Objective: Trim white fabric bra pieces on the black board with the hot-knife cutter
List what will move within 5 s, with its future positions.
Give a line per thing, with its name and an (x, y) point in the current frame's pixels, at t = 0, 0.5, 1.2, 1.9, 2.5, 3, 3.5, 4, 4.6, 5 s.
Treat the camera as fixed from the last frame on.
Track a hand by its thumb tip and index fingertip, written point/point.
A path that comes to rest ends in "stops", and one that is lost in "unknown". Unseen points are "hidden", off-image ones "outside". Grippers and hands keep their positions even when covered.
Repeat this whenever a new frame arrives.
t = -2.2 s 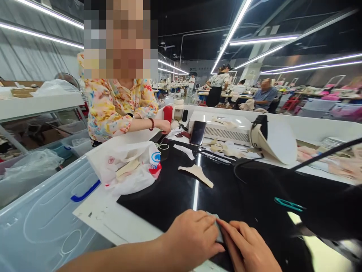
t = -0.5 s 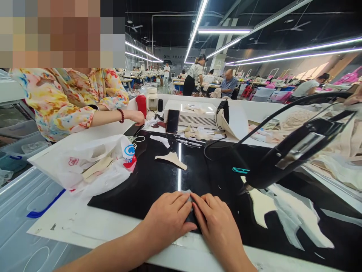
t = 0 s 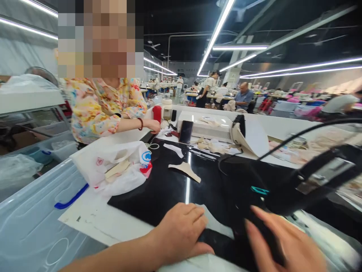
black hot-knife cutter: (311, 178) (285, 174) (257, 171) (259, 169) (253, 170) (248, 169) (262, 170) (324, 202) (318, 203) (322, 202)
left hand: (217, 258)/(206, 222) (217, 258)/(208, 225) (217, 259)/(210, 224) (216, 260)/(210, 224) (215, 260)/(210, 223) (215, 260)/(209, 224) (214, 255)/(212, 226) (210, 250)/(215, 226) (232, 271)/(231, 239) (237, 271)/(234, 237)

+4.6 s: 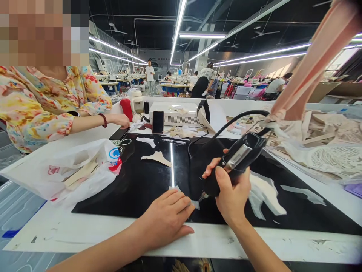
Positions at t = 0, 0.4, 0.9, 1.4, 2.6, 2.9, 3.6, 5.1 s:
black hot-knife cutter: (235, 162) (236, 161) (237, 162) (238, 161) (245, 162) (220, 159) (196, 154) (189, 156)
translucent white mesh bra piece: (182, 196) (181, 194) (180, 193) (180, 194) (177, 195) (175, 195) (172, 196) (172, 198)
left hand: (194, 232)/(194, 208) (199, 230)/(197, 205) (199, 230)/(197, 204) (198, 230)/(197, 205) (170, 211)/(175, 197) (157, 207)/(161, 195) (157, 198)/(155, 202) (155, 202)/(151, 205)
right hand: (215, 165)/(224, 161) (216, 165)/(225, 164) (216, 166)/(225, 160) (218, 164)/(227, 156) (221, 168)/(231, 152) (201, 165)/(210, 149) (177, 159)/(188, 152) (172, 162)/(181, 155)

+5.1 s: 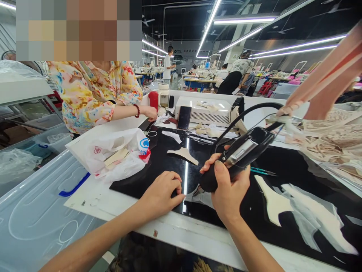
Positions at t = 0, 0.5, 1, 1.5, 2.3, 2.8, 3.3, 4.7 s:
black hot-knife cutter: (238, 156) (229, 159) (230, 158) (230, 158) (221, 154) (225, 156) (230, 157) (221, 161)
translucent white mesh bra piece: (200, 196) (197, 197) (197, 197) (197, 198) (192, 196) (192, 197) (195, 198) (190, 198)
left hand: (182, 196)/(178, 198) (182, 195)/(179, 193) (181, 202)/(184, 200) (182, 206)/(184, 199) (180, 207)/(183, 200) (174, 204)/(177, 199) (178, 201)/(184, 195) (175, 205)/(181, 199)
right hand: (215, 160)/(225, 154) (206, 164)/(216, 160) (207, 164)/(216, 161) (206, 164)/(216, 159) (200, 159)/(209, 154) (201, 160)/(213, 149) (206, 162)/(217, 150) (198, 165)/(209, 153)

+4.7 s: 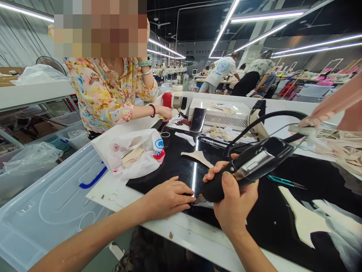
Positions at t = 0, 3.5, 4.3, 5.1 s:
black hot-knife cutter: (249, 168) hidden (267, 157) (259, 157)
translucent white mesh bra piece: (206, 203) (211, 200) stops
left hand: (190, 208)/(197, 203) (201, 208)/(213, 192) (197, 210)/(213, 191) unknown

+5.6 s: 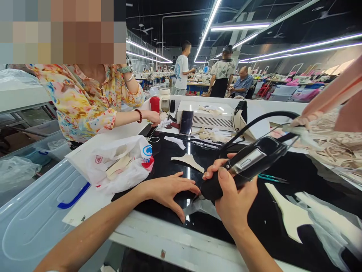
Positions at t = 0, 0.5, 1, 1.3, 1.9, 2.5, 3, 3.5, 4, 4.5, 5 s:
black hot-knife cutter: (244, 165) (240, 168) (233, 172) (254, 168) (279, 168) (276, 170) (283, 175) (289, 172) (287, 174) (285, 176) (280, 177)
left hand: (187, 226)/(204, 197) (186, 225)/(202, 198) (186, 225)/(202, 198) (186, 223)/(198, 203) (190, 189)/(196, 188) (200, 213)/(207, 204) (199, 214)/(208, 206) (207, 231)/(216, 206) (207, 234)/(221, 208) stops
right hand: (217, 166)/(230, 158) (214, 170)/(226, 162) (207, 174)/(218, 167) (223, 169)/(235, 160) (245, 165)/(258, 158) (243, 170)/(257, 163) (250, 173)/(265, 166) (253, 169)/(266, 163) (252, 172)/(267, 166) (251, 172)/(264, 169) (247, 175)/(262, 168)

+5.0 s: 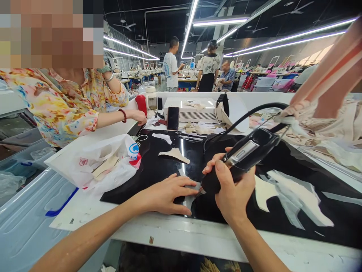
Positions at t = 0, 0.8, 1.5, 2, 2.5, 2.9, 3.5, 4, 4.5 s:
black hot-knife cutter: (240, 158) (240, 164) (241, 163) (260, 153) (240, 156) (243, 159) (248, 160) (244, 162) (241, 166)
left hand: (190, 217)/(203, 195) (190, 219)/(200, 201) (186, 212)/(196, 191) (190, 210)/(196, 208) (192, 214)/(204, 200) (189, 220)/(204, 199) (188, 219)/(204, 202) (187, 219)/(203, 203) (186, 219)/(201, 204)
right hand: (216, 159)/(228, 152) (213, 167)/(225, 157) (213, 169)/(224, 159) (237, 152)/(250, 147) (216, 158)/(226, 153) (217, 162)/(229, 155) (222, 164)/(234, 155) (218, 165)/(231, 155) (214, 169)/(225, 159)

